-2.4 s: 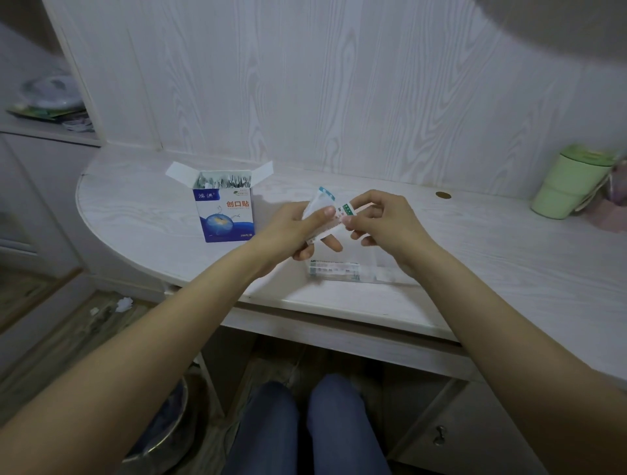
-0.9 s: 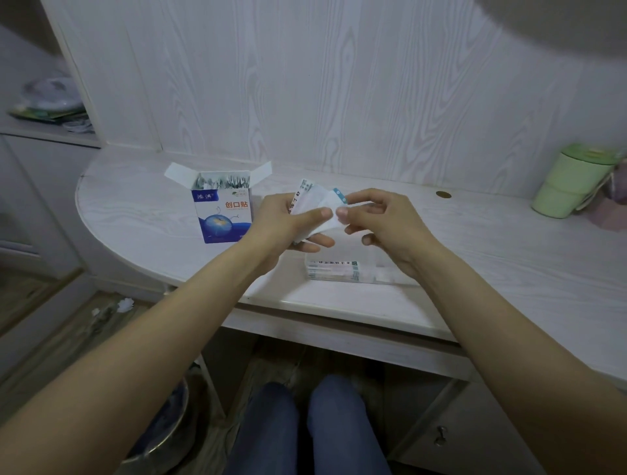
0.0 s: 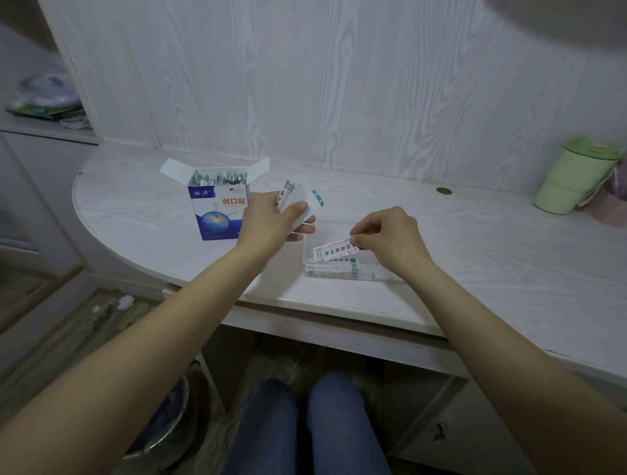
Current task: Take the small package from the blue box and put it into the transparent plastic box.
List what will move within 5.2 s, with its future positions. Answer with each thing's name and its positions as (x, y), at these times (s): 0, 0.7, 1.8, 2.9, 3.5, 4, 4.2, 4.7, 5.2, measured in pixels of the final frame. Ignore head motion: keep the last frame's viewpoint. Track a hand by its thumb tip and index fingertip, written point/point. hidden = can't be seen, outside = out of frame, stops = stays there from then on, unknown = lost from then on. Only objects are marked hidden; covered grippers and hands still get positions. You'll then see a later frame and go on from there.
green and white wrapped bandage: (335, 250) (331, 265) (331, 265) (331, 265) (331, 265) hidden hidden hidden hidden
blue and white wrapped bandage: (307, 208) (315, 210) (396, 261) (394, 273) stops
green and white wrapped bandage: hidden hidden hidden (362, 216) (340, 238) (330, 264) stops
green and white wrapped bandage: hidden hidden hidden hidden (293, 206) (300, 213) (307, 213) (324, 220) (334, 242)
green and white wrapped bandage: hidden hidden hidden hidden (294, 198) (295, 200) (297, 200) (318, 208) (291, 199)
left hand: (300, 202)/(302, 199) (312, 202)/(314, 198) (376, 219)/(374, 232) (370, 224)/(372, 228) (297, 194)/(319, 207) (308, 199)/(321, 207) (313, 200)/(320, 202) (328, 199)/(343, 214) (287, 196)/(308, 202)
right hand: (354, 238)/(351, 236) (337, 243)/(336, 236) (417, 244)/(418, 246) (378, 222)/(375, 208) (358, 232)/(359, 227) (347, 252)/(339, 255) (340, 253)/(340, 257) (346, 205)/(345, 203) (360, 238)/(354, 236)

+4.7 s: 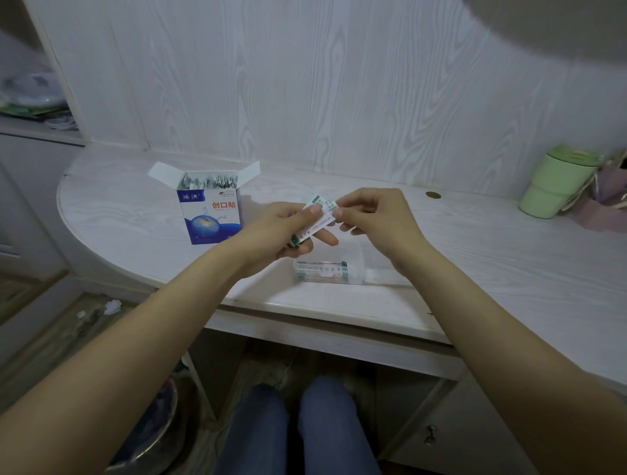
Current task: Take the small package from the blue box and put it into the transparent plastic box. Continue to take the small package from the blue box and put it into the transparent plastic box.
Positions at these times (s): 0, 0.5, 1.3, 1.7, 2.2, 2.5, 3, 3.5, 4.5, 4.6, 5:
blue and white bandage carton: (210, 209) (210, 209) (210, 209) (210, 209) (210, 209) (210, 209) (210, 209) (210, 209) (221, 213) stops
green and white wrapped bandage: (315, 224) (325, 246) (322, 264) (322, 265) hidden hidden hidden hidden hidden hidden hidden
green and white wrapped bandage: (309, 212) (282, 203) (310, 220) (328, 231) (324, 263) (325, 267) (324, 269) (318, 266) stops
left hand: (318, 204)/(333, 219) (278, 200)/(298, 206) (299, 218)/(315, 216) (313, 227)/(320, 222) (309, 248)/(313, 246) (305, 249)/(308, 249) (304, 252)/(307, 252) (303, 233)/(308, 232) (222, 227)/(223, 172) (229, 229)/(232, 179) (226, 232)/(219, 195)
right hand: (336, 209)/(335, 207) (351, 242)/(345, 240) (343, 255)/(332, 252) (345, 225)/(341, 221) (343, 259)/(338, 257) (344, 259)/(337, 259) (344, 259)/(336, 260) (333, 237)/(336, 242) (239, 192)/(242, 179) (243, 193)/(245, 184) (244, 194)/(242, 194)

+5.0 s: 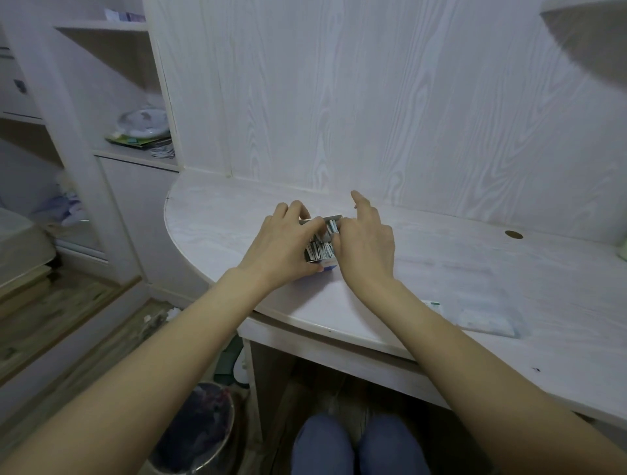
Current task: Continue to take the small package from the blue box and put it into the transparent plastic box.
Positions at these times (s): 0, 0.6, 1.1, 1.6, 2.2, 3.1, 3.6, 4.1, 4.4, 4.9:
green and white wrapped bandage: hidden hidden hidden hidden (444, 254) (422, 268) (431, 266) (433, 281) (430, 294) (417, 305)
green and white wrapped bandage: hidden hidden hidden hidden hidden (423, 247) (425, 248) (399, 247) (412, 265) (414, 260)
bunch of wrapped bandages: hidden (333, 222) (337, 209) (382, 217) (424, 241) (392, 228) (403, 231) (379, 226) (394, 244) (393, 237)
left hand: (324, 264)/(320, 229) (324, 263)/(312, 232) (316, 253)/(316, 218) (389, 194)/(386, 186) (438, 256)/(442, 252) (404, 251)/(400, 226) (416, 256)/(419, 234) (385, 241)/(387, 227) (398, 255)/(401, 247) (398, 249)/(401, 241)
right hand: (344, 229)/(339, 228) (343, 217)/(345, 218) (349, 202)/(349, 203) (395, 212)/(392, 221) (435, 248)/(439, 238) (426, 263)/(432, 251) (429, 251)/(438, 244) (437, 268)/(441, 272) (431, 278)/(438, 279) (413, 291)/(421, 292)

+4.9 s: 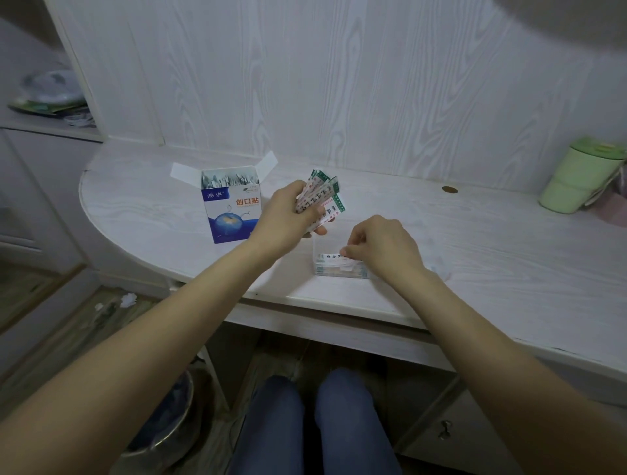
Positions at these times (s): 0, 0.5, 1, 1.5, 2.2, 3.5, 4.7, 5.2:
green and white wrapped bandage: (327, 212) (328, 210) (331, 215) (342, 209) (354, 212) (342, 258) stops
green and white wrapped bandage: hidden hidden (321, 193) (321, 191) (322, 193) (326, 199) (352, 211) (342, 234)
bunch of wrapped bandages: (315, 193) (314, 190) (312, 189) (308, 186) (314, 184) (314, 192) (299, 184) (305, 191)
left hand: (320, 204)/(323, 196) (322, 204)/(324, 193) (332, 211)/(335, 194) (323, 197)/(326, 197) (333, 212)/(331, 202) (340, 207)/(339, 197) (316, 196)/(316, 190) (317, 203)/(320, 201)
right hand: (341, 247)/(350, 248) (343, 252)/(346, 254) (348, 190)/(347, 197) (356, 194)/(369, 197) (363, 200)/(363, 193) (342, 199)/(345, 199) (370, 205)/(364, 191) (353, 233)/(351, 228)

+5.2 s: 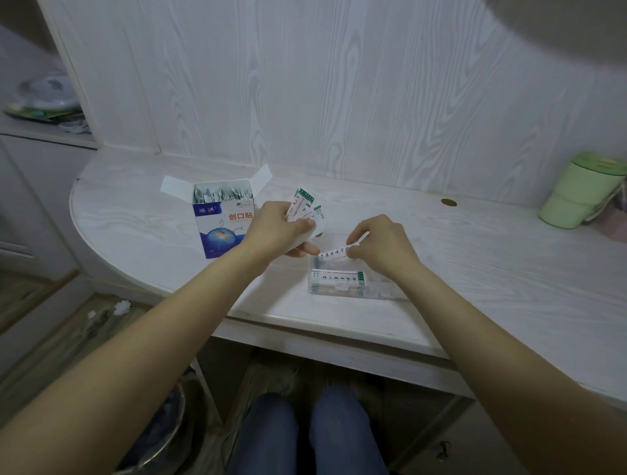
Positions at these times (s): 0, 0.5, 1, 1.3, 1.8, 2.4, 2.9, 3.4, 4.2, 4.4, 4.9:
green and white wrapped bandage: (310, 227) (306, 225) (309, 225) (309, 224) (310, 224) (322, 233) (340, 231) (340, 263) (337, 277) stops
green and white wrapped bandage: hidden hidden hidden hidden hidden (324, 210) (315, 213) (306, 224) (323, 234) (324, 237) (330, 231)
bunch of wrapped bandages: (300, 208) (298, 204) (300, 204) (301, 202) (302, 202) (308, 201) (300, 206) (293, 213) (312, 214) (318, 216) (308, 213)
left hand: (312, 219)/(315, 218) (310, 215)/(311, 213) (313, 215)/(315, 212) (314, 213)/(316, 212) (315, 213)/(318, 215) (335, 216)/(334, 211) (313, 207)/(319, 214) (305, 213)/(313, 216) (327, 212)/(336, 224) (315, 215)/(336, 228) (316, 218)/(322, 219)
right hand: (350, 250)/(347, 245) (352, 254)/(343, 258) (338, 249)/(346, 267) (338, 241)/(343, 261) (322, 233)/(341, 264) (334, 217)/(333, 220) (353, 226)/(354, 227) (354, 255)/(355, 247) (335, 227)/(338, 227) (335, 230)/(339, 226) (345, 221)/(349, 223)

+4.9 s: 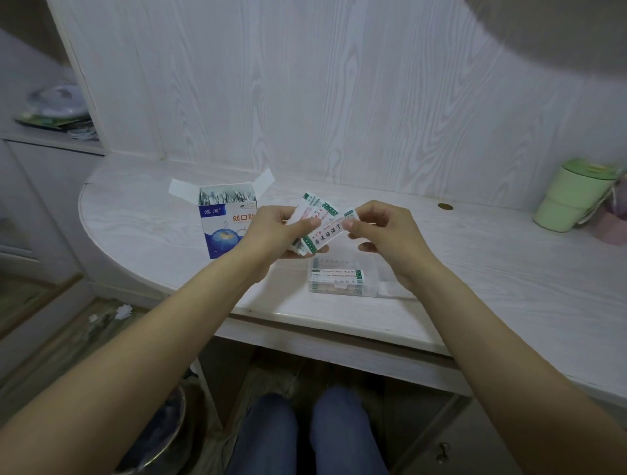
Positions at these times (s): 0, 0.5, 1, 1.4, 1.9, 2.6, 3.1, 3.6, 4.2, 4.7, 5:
green and white wrapped bandage: (329, 231) (330, 233) (330, 233) (332, 236) (344, 226) (345, 217) (337, 255) (335, 260) stops
bunch of wrapped bandages: (309, 214) (315, 211) (312, 209) (313, 210) (305, 195) (321, 203) (315, 217) (330, 225) (332, 231) (336, 222) (342, 220)
left hand: (316, 219)/(321, 220) (324, 217)/(329, 212) (323, 215)/(327, 214) (331, 224)/(329, 217) (313, 199)/(316, 214) (337, 213)/(329, 222) (323, 220)/(322, 231) (325, 228)/(325, 240) (325, 232)/(325, 245) (345, 230)/(342, 237) (342, 218)/(337, 218)
right hand: (343, 221)/(347, 223) (342, 222)/(341, 210) (344, 223)/(341, 217) (341, 224)/(340, 216) (358, 222)/(361, 222) (357, 217)/(354, 211) (347, 250)/(345, 244) (352, 248)/(337, 256) (355, 244)/(356, 249) (341, 213)/(346, 219) (354, 212)/(355, 211)

